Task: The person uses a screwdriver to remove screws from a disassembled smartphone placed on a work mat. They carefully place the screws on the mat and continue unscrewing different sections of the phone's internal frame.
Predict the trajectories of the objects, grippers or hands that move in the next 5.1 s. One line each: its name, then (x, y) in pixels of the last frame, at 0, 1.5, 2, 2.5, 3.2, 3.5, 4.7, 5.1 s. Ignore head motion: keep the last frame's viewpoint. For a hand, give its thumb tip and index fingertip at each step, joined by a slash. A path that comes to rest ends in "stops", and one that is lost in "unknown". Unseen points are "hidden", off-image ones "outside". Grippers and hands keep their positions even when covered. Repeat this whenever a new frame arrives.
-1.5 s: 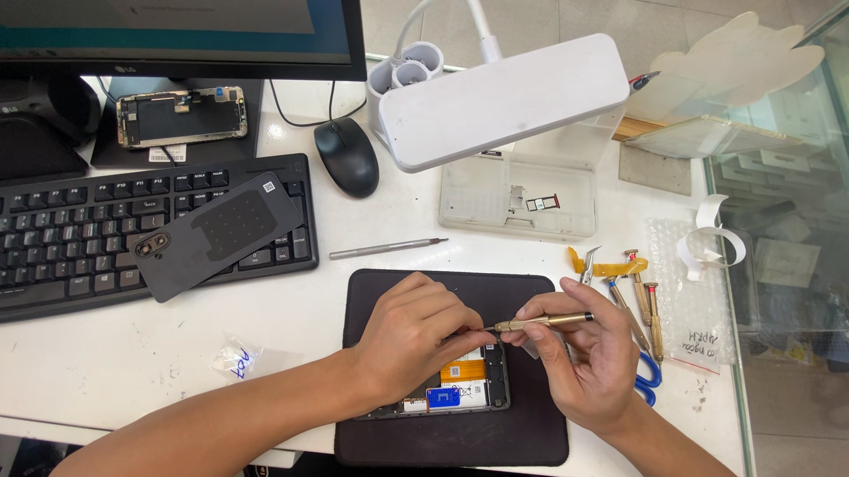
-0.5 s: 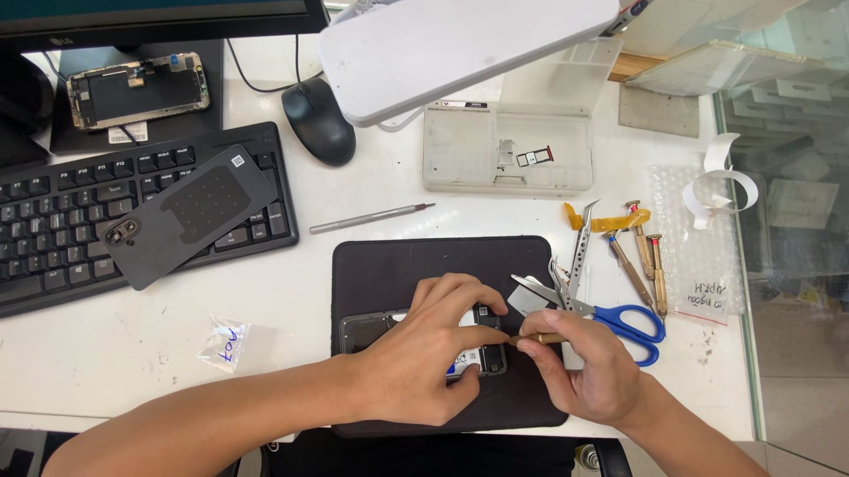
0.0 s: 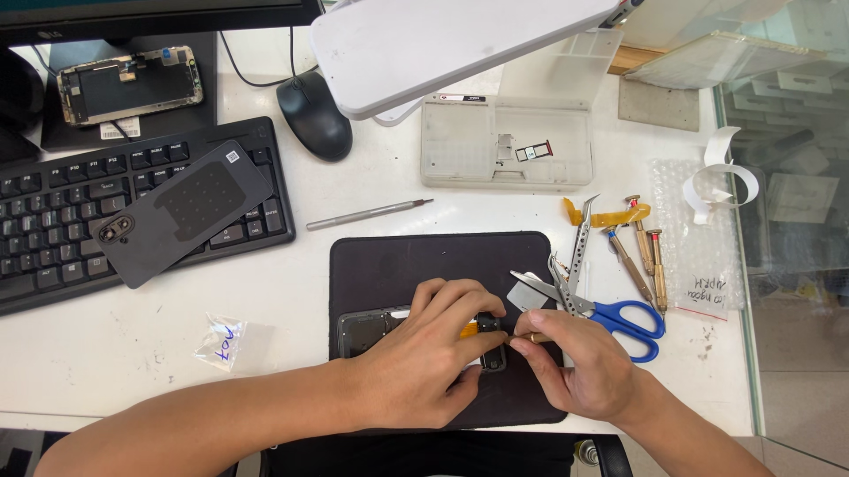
gold precision screwdriver: (537, 338) hidden hidden hidden hidden (544, 255) (494, 233) (495, 248)
left hand: (469, 380)/(499, 344) (462, 395)/(458, 308) (463, 394)/(456, 313) (472, 387)/(470, 314) (471, 395)/(460, 306) (446, 345)/(424, 278) (428, 299)/(430, 258) (452, 283)/(439, 270)
right hand: (518, 345)/(534, 310) (506, 364)/(482, 322) (512, 366)/(488, 330) (511, 365)/(490, 331) (513, 368)/(484, 312) (533, 257)/(561, 194) (490, 234)/(500, 184) (495, 249)/(508, 195)

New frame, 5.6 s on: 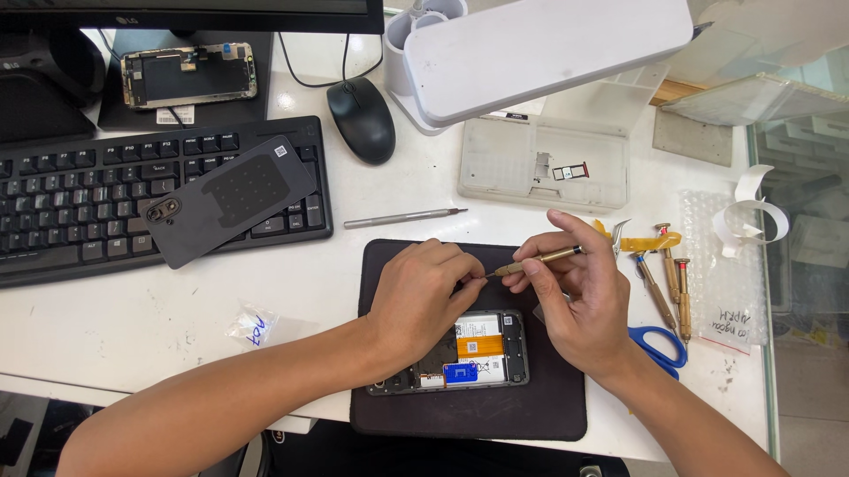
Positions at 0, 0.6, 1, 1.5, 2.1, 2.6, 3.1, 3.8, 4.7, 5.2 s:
gold precision screwdriver: (535, 262) (532, 263) (575, 307) (557, 385) (558, 392) (540, 393) hidden hidden (699, 197) (604, 133)
left hand: (479, 284)/(474, 279) (482, 288)/(475, 282) (501, 375)/(492, 286) (497, 408)/(511, 286) (470, 289)/(466, 258) (467, 330)/(471, 303) (469, 352)/(472, 311) (473, 339)/(473, 310) (468, 280)/(459, 266) (476, 278)/(467, 265)
right hand: (531, 264)/(551, 213) (527, 267)/(544, 217) (564, 315)/(602, 272) (556, 391)/(579, 363) (559, 396)/(580, 368) (566, 416)/(544, 403) (571, 423)/(538, 381) (547, 412)/(529, 375) (656, 199)/(703, 153) (604, 129)/(635, 84)

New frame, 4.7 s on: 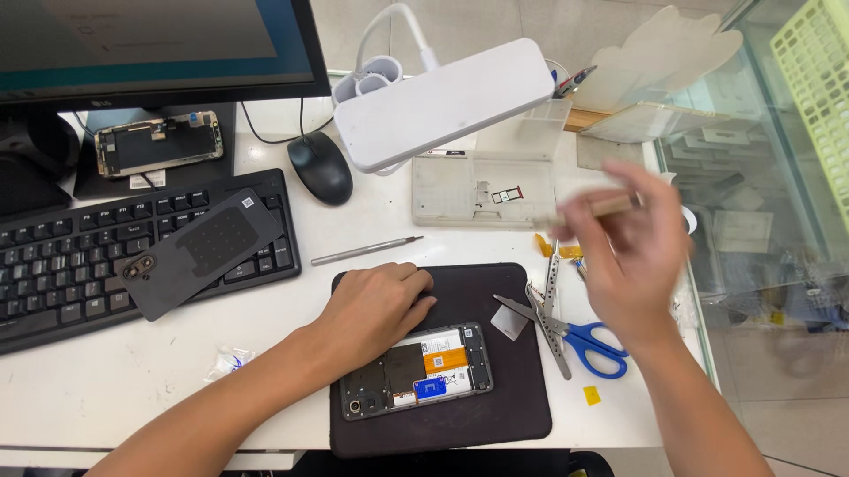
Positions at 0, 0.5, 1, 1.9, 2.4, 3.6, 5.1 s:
gold precision screwdriver: (597, 209) (527, 163) (536, 174) (534, 184) (554, 173) (573, 163) (541, 183)
left hand: (430, 303)/(422, 292) (438, 301)/(429, 290) (439, 303)/(431, 292) (441, 300)/(433, 289) (516, 204)/(507, 183) (506, 185)/(519, 161) (478, 200)/(483, 184)
right hand: (566, 215)/(592, 174) (526, 160)/(543, 121) (537, 170)/(551, 133) (536, 178)/(550, 142) (559, 167)/(580, 127) (579, 156)/(598, 123) (541, 178)/(555, 142)

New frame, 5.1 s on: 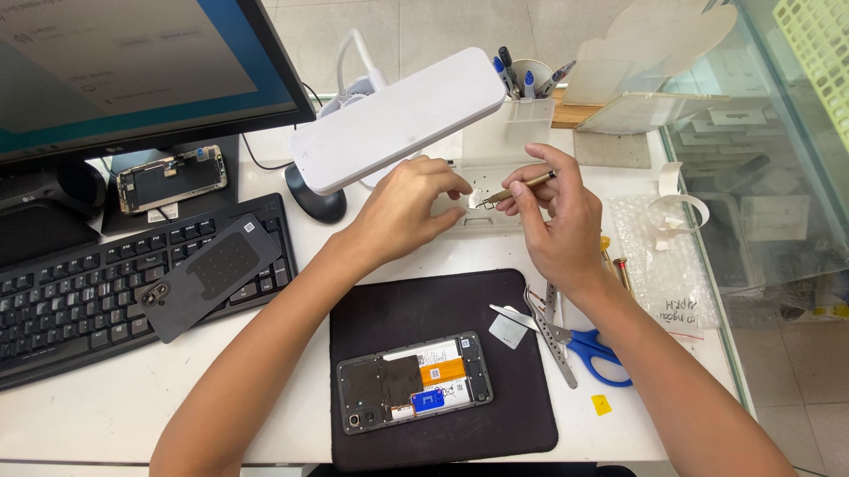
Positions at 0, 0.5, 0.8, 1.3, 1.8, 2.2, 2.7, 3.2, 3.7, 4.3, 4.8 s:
gold precision screwdriver: (517, 189) (512, 193) (513, 193) (527, 192) (536, 204) (483, 310) (463, 312) (462, 309) (462, 308) (474, 322) (498, 375)
left hand: (458, 210)/(463, 194) (459, 205)/(466, 194) (461, 209)/(468, 198) (477, 220)/(474, 208) (468, 229)/(458, 224) (440, 312)/(418, 314) (433, 319)/(414, 320) (433, 319)/(414, 320) (431, 319)/(414, 320) (432, 357)/(435, 340) (450, 407)/(473, 379)
right hand: (517, 184)/(527, 148) (509, 190)/(516, 156) (513, 189)/(520, 155) (528, 188)/(539, 150) (536, 203)/(554, 163) (485, 308)/(510, 266) (467, 312)/(479, 277) (467, 311)/(476, 276) (468, 309)/(479, 276) (470, 325)/(478, 291) (494, 379)/(497, 347)

